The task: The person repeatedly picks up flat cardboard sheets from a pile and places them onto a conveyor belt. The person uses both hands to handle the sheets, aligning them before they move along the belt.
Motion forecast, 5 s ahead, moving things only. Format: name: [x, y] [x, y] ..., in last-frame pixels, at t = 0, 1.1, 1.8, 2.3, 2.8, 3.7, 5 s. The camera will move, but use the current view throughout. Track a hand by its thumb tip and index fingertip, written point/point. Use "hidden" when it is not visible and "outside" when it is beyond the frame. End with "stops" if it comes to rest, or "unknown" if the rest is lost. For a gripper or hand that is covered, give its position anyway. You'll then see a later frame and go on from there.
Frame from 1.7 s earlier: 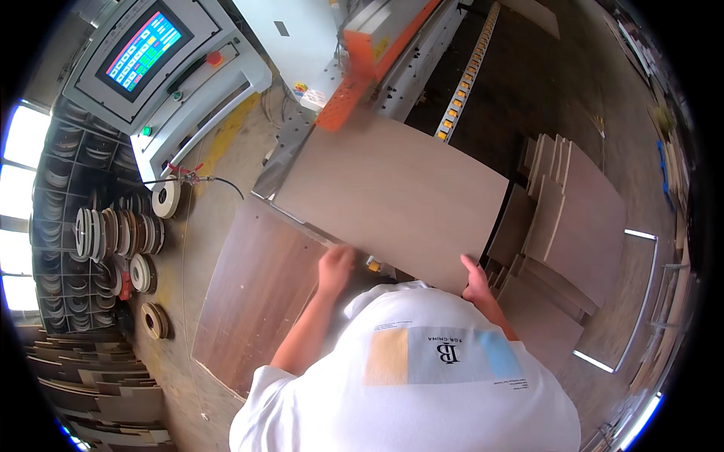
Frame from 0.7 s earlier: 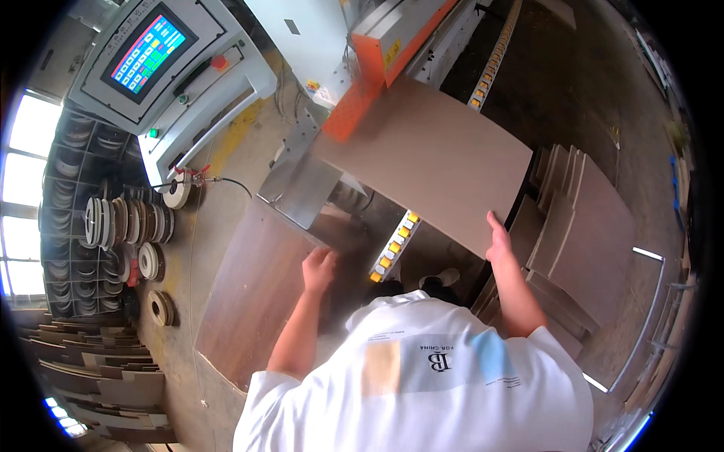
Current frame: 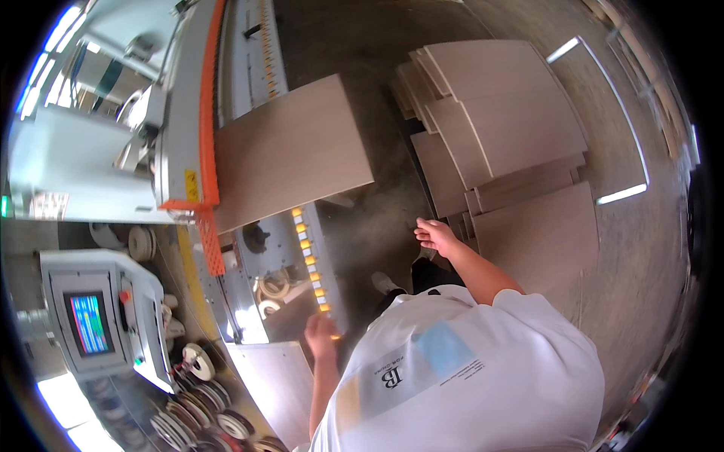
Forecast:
long brown board: [520, 130] [520, 125] [529, 131] [492, 159] [434, 187] [296, 296] [321, 273]
metal air blow gun with hose: [184, 367] [184, 367] [184, 367] [184, 367] [184, 367] [184, 367] [198, 387]
left hand: [324, 317]/[328, 315] [387, 321]/[384, 314] [418, 230]/[417, 232] [379, 237]/[382, 237] [332, 270]/[332, 274] [249, 332]/[237, 332] [207, 388]/[203, 386]
right hand: [420, 220]/[420, 226] [494, 172]/[492, 184] [496, 194]/[485, 202] [448, 241]/[447, 253] [495, 199]/[499, 208] [460, 238]/[463, 243] [449, 254]/[453, 251]

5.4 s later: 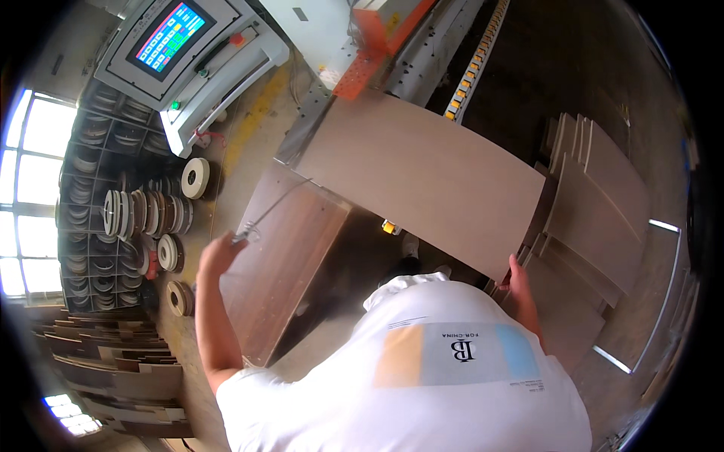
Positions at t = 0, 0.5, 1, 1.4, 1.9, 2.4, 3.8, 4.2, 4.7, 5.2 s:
long brown board: [421, 179] [453, 188] [487, 199] [508, 205] [497, 198] [465, 193] [464, 109] [544, 109] stops
metal air blow gun with hose: [246, 233] [348, 254] [432, 211] [405, 270] [394, 291] [301, 258] [357, 258] [397, 271] [504, 228] [514, 307]
left hand: [247, 244]/[235, 243] [340, 265]/[328, 255] [428, 222]/[414, 214] [387, 275]/[380, 263] [374, 300]/[372, 288] [306, 264]/[302, 269] [362, 273]/[364, 277] [377, 276]/[369, 274] [485, 234]/[478, 221] [496, 302]/[496, 291]
right hand: [513, 255]/[500, 267] [505, 273]/[501, 274] [503, 271]/[498, 274] [502, 272]/[496, 272] [503, 269]/[493, 279] [500, 252]/[490, 252] [524, 182]/[515, 184] [529, 213]/[519, 213] [465, 341]/[458, 340] [458, 336]/[456, 340]

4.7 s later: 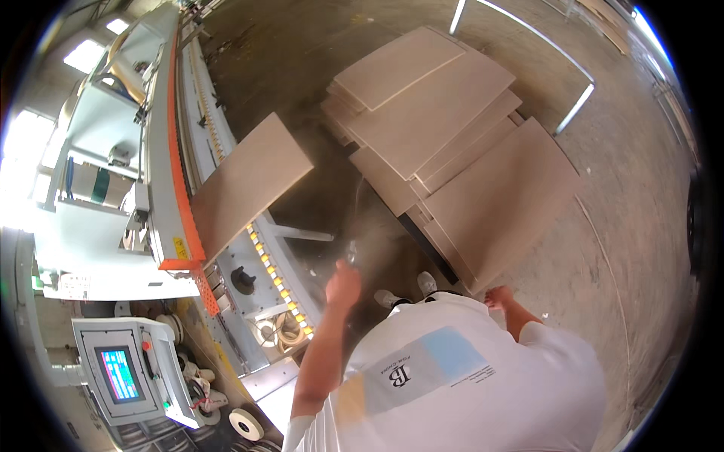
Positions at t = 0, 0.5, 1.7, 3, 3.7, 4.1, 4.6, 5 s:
metal air blow gun with hose: [352, 254] [436, 263] [351, 264] [211, 419] [213, 394] stops
left hand: [355, 270]/[344, 269] [431, 276]/[423, 271] [358, 276]/[351, 277] [214, 411]/[212, 411] [227, 383]/[229, 382] [333, 306]/[333, 301] [376, 333]/[373, 327] [370, 331]/[369, 328]
right hand: [485, 293]/[483, 298] [475, 301]/[479, 303] [480, 297]/[478, 301] [442, 280]/[448, 284] [460, 301]/[460, 306] [467, 285]/[467, 292] [482, 282]/[490, 288] [484, 270]/[495, 290]

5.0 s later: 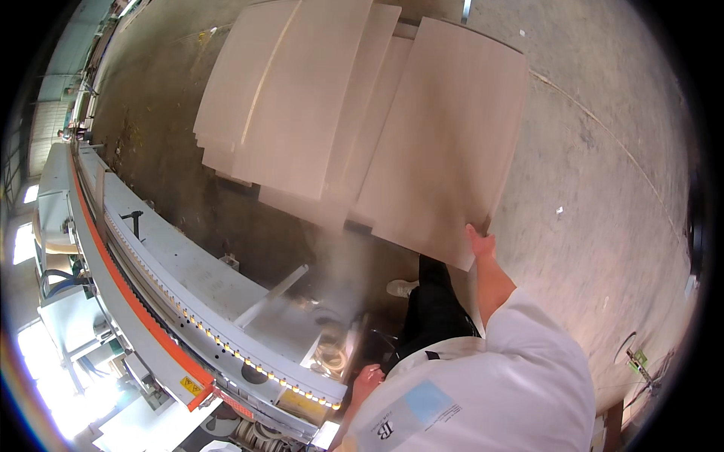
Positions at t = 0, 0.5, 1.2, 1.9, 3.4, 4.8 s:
large brown board: [447, 141] [445, 152] [377, 243] [333, 331] [274, 327] [131, 261]
long brown board: hidden hidden [475, 83] [475, 83] [475, 83] [456, 147]
left hand: [380, 373]/[380, 367] [370, 364]/[370, 359] [341, 340]/[345, 336] [305, 406]/[313, 400] [303, 404]/[290, 405] [378, 375]/[377, 368]
right hand: [468, 227]/[493, 235] [489, 237]/[486, 247] [439, 269]/[428, 271] [464, 235]/[453, 234] [329, 296]/[334, 291] [472, 242]/[476, 246]

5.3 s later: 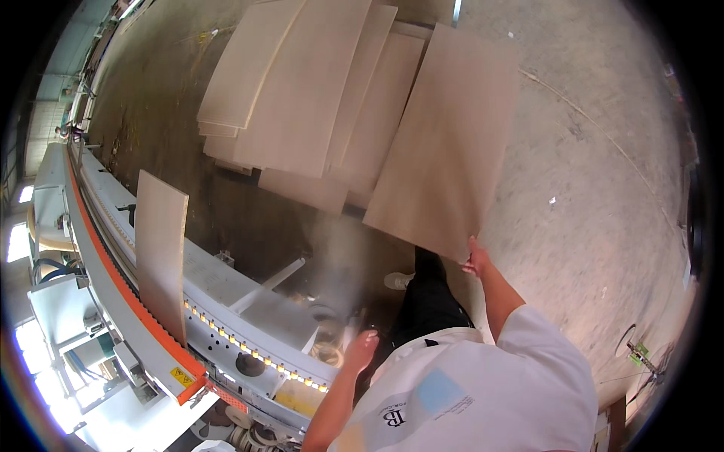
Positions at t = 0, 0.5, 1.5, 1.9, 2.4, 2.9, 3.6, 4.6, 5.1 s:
long brown board: [447, 141] [407, 185] [345, 288] [320, 311] [291, 329] [284, 323] [241, 284] [126, 233] [126, 233]
small brown board with white label: hidden [466, 109] [466, 109] [466, 109] [466, 109] [466, 109] [466, 109] [456, 136] [455, 138]
left hand: [378, 339]/[376, 333] [379, 291]/[382, 291] [290, 390]/[297, 382] [303, 404]/[300, 406] [320, 402]/[306, 404] [313, 399]/[300, 401] [276, 370]/[262, 371] [297, 359]/[289, 354] [297, 358]/[283, 354]
right hand: [471, 237]/[463, 250] [422, 284]/[410, 293] [474, 200]/[465, 204] [430, 207]/[425, 210] [374, 270]/[377, 269] [357, 260]/[363, 258] [289, 240]/[292, 237] [477, 212]/[484, 214] [482, 205]/[476, 215]

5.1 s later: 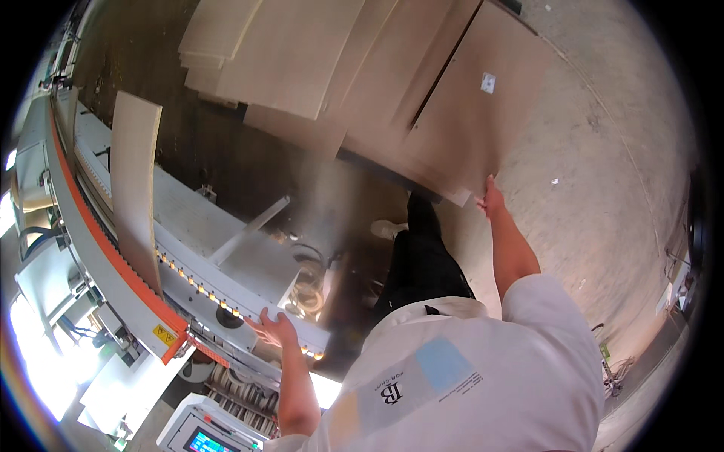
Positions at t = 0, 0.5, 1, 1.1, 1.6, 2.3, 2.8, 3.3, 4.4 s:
small brown board with white label: [477, 99] [451, 155] [373, 240] [351, 263] [303, 309] [262, 329] [253, 315] [215, 281] [148, 236]
left hand: [278, 315]/[263, 310] [397, 257]/[393, 242] [349, 295]/[348, 278] [322, 325]/[321, 306] [288, 358]/[290, 350] [304, 369]/[303, 366] [303, 368]/[304, 365] [306, 367]/[307, 364] [362, 320]/[359, 312]
right hand: [490, 175]/[481, 183] [449, 229]/[432, 237] [459, 199]/[459, 197] [473, 177]/[480, 167] [426, 163]/[439, 163] [314, 279]/[315, 263] [282, 256]/[295, 236] [227, 218]/[237, 208] [461, 184]/[466, 183]

